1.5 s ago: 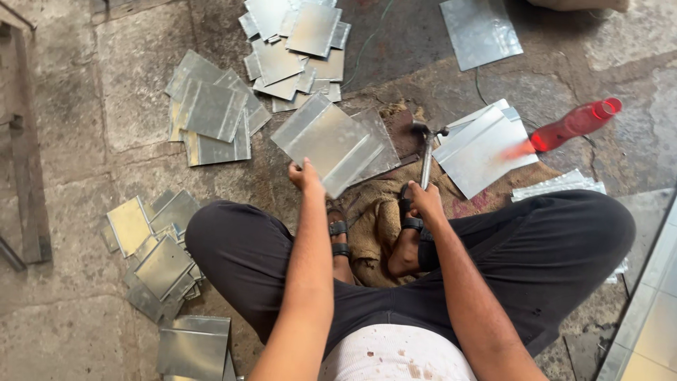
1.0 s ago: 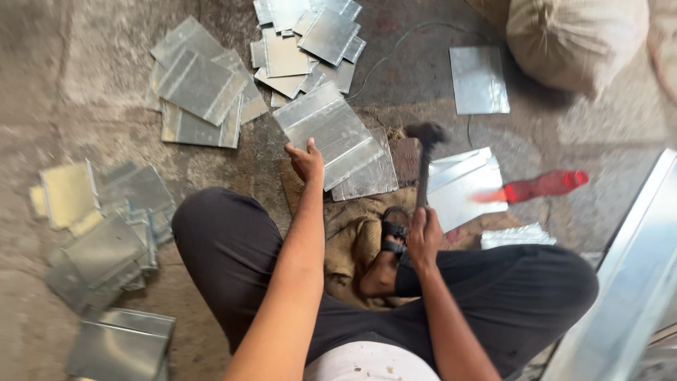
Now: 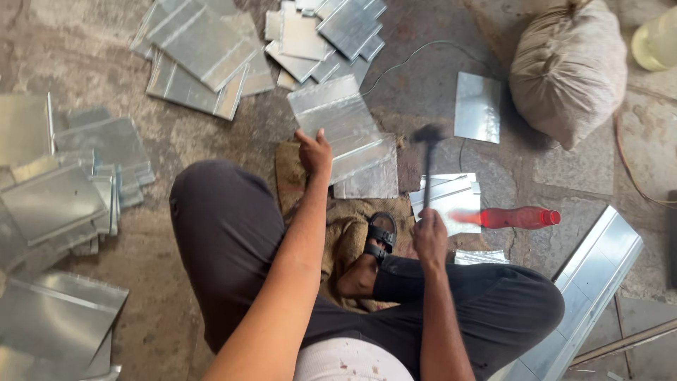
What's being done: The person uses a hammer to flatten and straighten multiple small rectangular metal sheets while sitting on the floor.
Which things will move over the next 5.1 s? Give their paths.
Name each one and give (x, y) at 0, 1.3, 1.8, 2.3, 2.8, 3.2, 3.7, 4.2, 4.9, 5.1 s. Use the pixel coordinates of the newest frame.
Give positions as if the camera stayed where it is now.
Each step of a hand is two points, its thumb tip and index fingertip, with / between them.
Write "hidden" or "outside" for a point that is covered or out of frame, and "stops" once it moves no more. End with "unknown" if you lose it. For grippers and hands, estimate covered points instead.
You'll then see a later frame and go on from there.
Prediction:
metal-handled hammer: (428, 175) (429, 204) (421, 201) (387, 204) (356, 207) (409, 191) (401, 190) (399, 183) (479, 217) (385, 210)
rectangular metal sheet with creased edges: (337, 128) (348, 125) (349, 124) (348, 127) (347, 126) (329, 129) (330, 151) (331, 151) (338, 147) (340, 147)
left hand: (320, 117)/(296, 118) (329, 116)/(307, 115) (327, 117)/(309, 117) (323, 119)/(310, 116) (322, 121)/(307, 119) (309, 134)/(292, 135) (317, 177)/(312, 188) (346, 151)/(338, 126) (353, 147)/(354, 124) (351, 145)/(355, 122)
right hand: (427, 209)/(417, 220) (409, 232)/(403, 227) (404, 234)/(395, 241) (386, 238)/(380, 245) (369, 238)/(373, 250) (393, 215)/(391, 224) (379, 209)/(381, 219) (390, 204)/(379, 224) (444, 248)/(425, 249) (392, 234)/(385, 247)

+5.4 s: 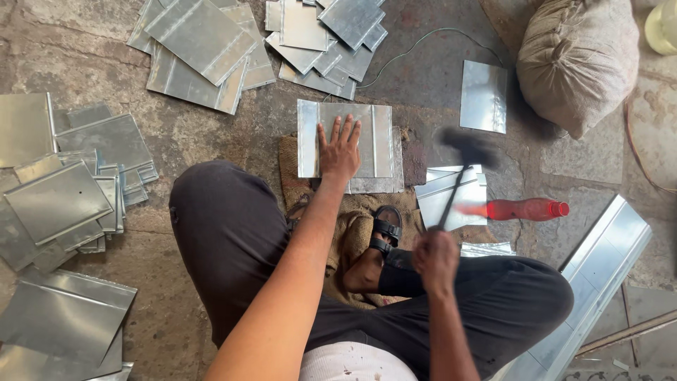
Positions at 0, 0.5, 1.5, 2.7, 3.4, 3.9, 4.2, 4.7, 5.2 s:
metal-handled hammer: (455, 188) (395, 204) (570, 216) (437, 169) (414, 168) (463, 201) (441, 159) (382, 184) (560, 275)
rectangular metal sheet with creased edges: (345, 140) (343, 140) (344, 140) (346, 139) (346, 138) (345, 146) (344, 146) (338, 153) (336, 156)
left hand: (356, 142)/(360, 116) (351, 142)/(360, 115) (351, 141)/(359, 113) (354, 141)/(350, 111) (356, 144)/(350, 114) (353, 150)/(350, 120) (350, 151)/(349, 121) (344, 159)/(344, 129) (343, 164)/(342, 135)
right hand: (440, 232)/(426, 247) (398, 232)/(396, 248) (521, 251)/(484, 243) (433, 206)/(424, 221) (415, 204)/(410, 220) (430, 216)/(420, 218) (439, 201)/(426, 215) (391, 211)/(387, 217) (476, 261)/(457, 231)

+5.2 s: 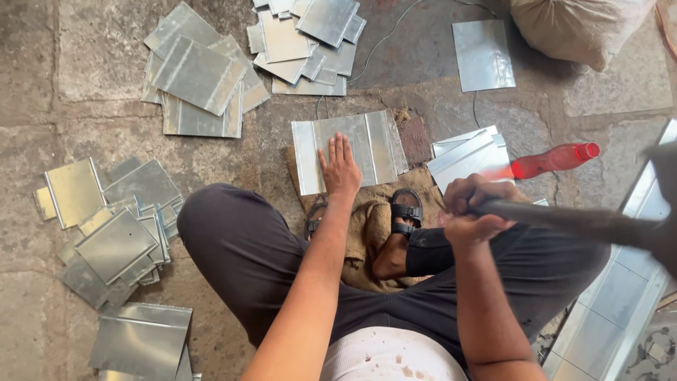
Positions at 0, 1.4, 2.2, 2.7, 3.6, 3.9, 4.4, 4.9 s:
metal-handled hammer: (582, 220) (591, 196) (556, 157) (465, 98) (433, 126) (379, 138) (409, 149) (404, 165)
rectangular metal sheet with creased edges: (343, 152) (350, 156) (352, 156) (349, 157) (345, 158) (330, 158) (326, 145) (342, 147)
left hand: (351, 158)/(343, 131) (361, 152)/(351, 128) (361, 154)/(352, 130) (360, 156)/(351, 132) (356, 156)/(346, 133) (353, 157)/(339, 134) (339, 140)/(333, 119) (351, 146)/(343, 122)
right hand: (488, 223)/(466, 198) (510, 211)/(485, 187) (470, 179)/(454, 165) (459, 155)/(442, 166) (414, 156)/(406, 166) (382, 162)/(383, 175) (405, 181)/(395, 188) (409, 195)/(400, 203)

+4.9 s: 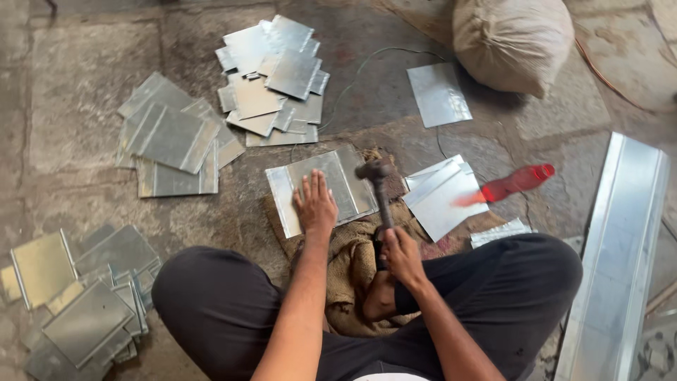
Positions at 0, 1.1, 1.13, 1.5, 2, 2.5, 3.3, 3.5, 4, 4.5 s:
metal-handled hammer: (382, 202) (453, 225) (433, 219) (453, 182) (396, 205) (392, 209) (385, 175) (467, 115) (376, 169) (370, 179)
rectangular metal sheet with creased edges: (320, 190) (328, 181) stops
left hand: (329, 189)/(319, 167) (336, 180)/(325, 157) stops
right hand: (390, 231)/(383, 240) (423, 239)/(414, 235) (410, 234)/(404, 236) (447, 228)/(435, 233) (409, 236)/(407, 248) (401, 222)/(399, 231) (399, 202)/(396, 212) (454, 175)/(439, 176) (393, 196)/(387, 206) (391, 192)/(385, 205)

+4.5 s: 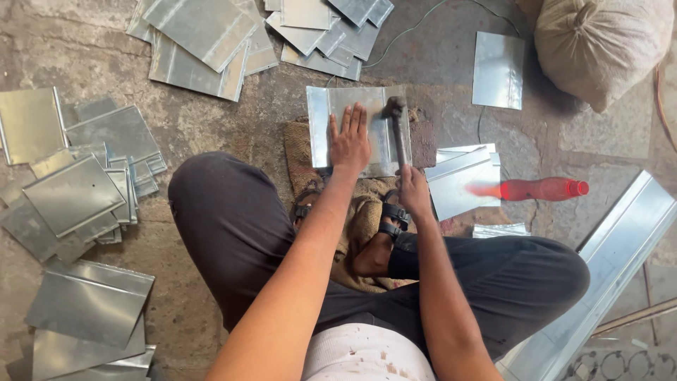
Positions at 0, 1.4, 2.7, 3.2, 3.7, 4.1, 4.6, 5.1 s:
metal-handled hammer: (399, 139) (448, 149) hidden hidden (412, 144) (413, 157) (415, 160) (412, 164)
left hand: (366, 128)/(365, 98) (366, 140)/(366, 115) unknown
right hand: (417, 159)/(404, 170) (440, 162)/(435, 174) unknown

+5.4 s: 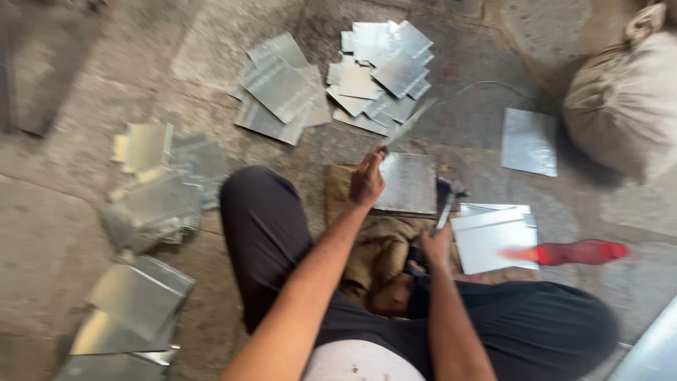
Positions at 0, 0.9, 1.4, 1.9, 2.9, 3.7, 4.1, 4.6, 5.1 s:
metal-handled hammer: (445, 211) (439, 212) (438, 214) (439, 217) (430, 230) (401, 217) stops
rectangular metal sheet with creased edges: (407, 125) (390, 173) (377, 178) (382, 182) (380, 173) (367, 168) stops
left hand: (377, 160)/(381, 149) (374, 184)/(358, 163) (348, 169)/(354, 151) (363, 153)/(359, 132) (388, 169)/(395, 148) (378, 162)/(383, 142) (380, 171)/(383, 146) (367, 195)/(382, 152) (365, 196)/(382, 153)
right hand: (420, 224)/(439, 218) (416, 223)/(437, 221) (415, 226)/(434, 223) (419, 229)/(433, 224) (418, 250)/(419, 258) (389, 229)/(395, 242) stops

